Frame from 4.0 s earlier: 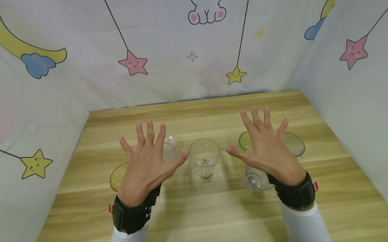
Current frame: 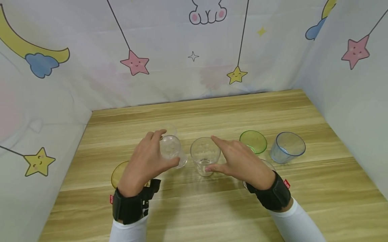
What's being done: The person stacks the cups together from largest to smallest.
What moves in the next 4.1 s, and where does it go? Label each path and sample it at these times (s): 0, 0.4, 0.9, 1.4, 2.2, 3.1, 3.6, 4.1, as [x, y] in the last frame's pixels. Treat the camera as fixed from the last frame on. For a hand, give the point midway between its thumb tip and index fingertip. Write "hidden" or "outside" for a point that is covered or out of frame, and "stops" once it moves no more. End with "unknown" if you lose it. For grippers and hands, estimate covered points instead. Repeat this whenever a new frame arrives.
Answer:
clear plastic cup: [172, 152] [172, 146] [171, 142] [172, 140] [189, 145] [200, 149] stops
left hand: [169, 144] [168, 141] [166, 138] [167, 137] [183, 140] [200, 145] stops

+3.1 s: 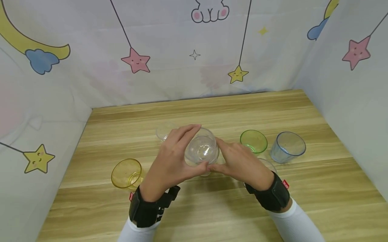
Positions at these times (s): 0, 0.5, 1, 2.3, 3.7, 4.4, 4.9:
clear plastic cup: [259, 173] [259, 173] [259, 173] [259, 173] [259, 173] [256, 174] [250, 171]
right hand: [204, 153] [205, 154] [206, 154] [219, 154] [243, 167] [243, 169] [239, 164]

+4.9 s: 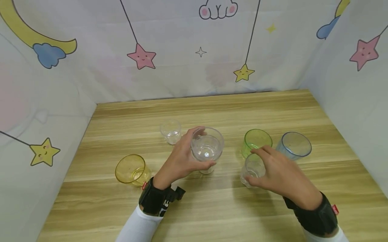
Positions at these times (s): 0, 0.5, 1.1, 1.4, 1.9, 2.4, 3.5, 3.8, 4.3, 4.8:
clear plastic cup: [255, 170] [251, 166] [247, 158] [246, 153] [246, 148] [247, 145] [243, 140] [238, 138] [234, 134] [231, 132]
right hand: [244, 163] [241, 158] [238, 149] [237, 144] [237, 139] [239, 136] [239, 129] [234, 128] [231, 124] [229, 122]

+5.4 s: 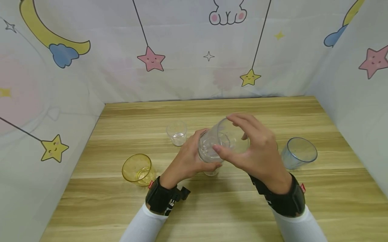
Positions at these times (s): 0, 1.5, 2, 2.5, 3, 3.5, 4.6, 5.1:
clear plastic cup: [224, 140] [215, 142] [216, 141] stops
right hand: [218, 132] [204, 138] [211, 138] [217, 140] [224, 140] [231, 140] [240, 138] [242, 138]

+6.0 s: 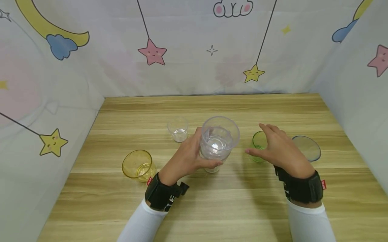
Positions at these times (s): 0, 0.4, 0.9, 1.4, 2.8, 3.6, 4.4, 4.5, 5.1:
green plastic cup: [264, 147] [264, 147] [264, 147] [264, 147] [261, 139] [261, 134] [263, 130] [263, 129] [264, 125]
right hand: [248, 136] [250, 136] [250, 138] [251, 139] [253, 130] [253, 128] [258, 122] [260, 121] [269, 116]

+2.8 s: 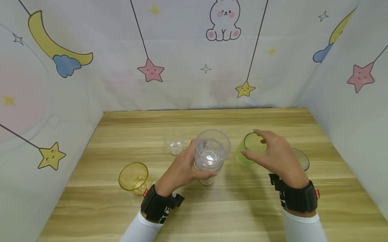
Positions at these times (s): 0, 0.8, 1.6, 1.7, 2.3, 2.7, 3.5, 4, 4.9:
green plastic cup: [252, 149] [251, 144] [251, 140] [251, 139] [251, 136] [253, 135] [252, 135] [250, 136] [237, 138]
right hand: [244, 140] [243, 138] [247, 133] [248, 132] [256, 127] [262, 126] [268, 128] [265, 128] [250, 133]

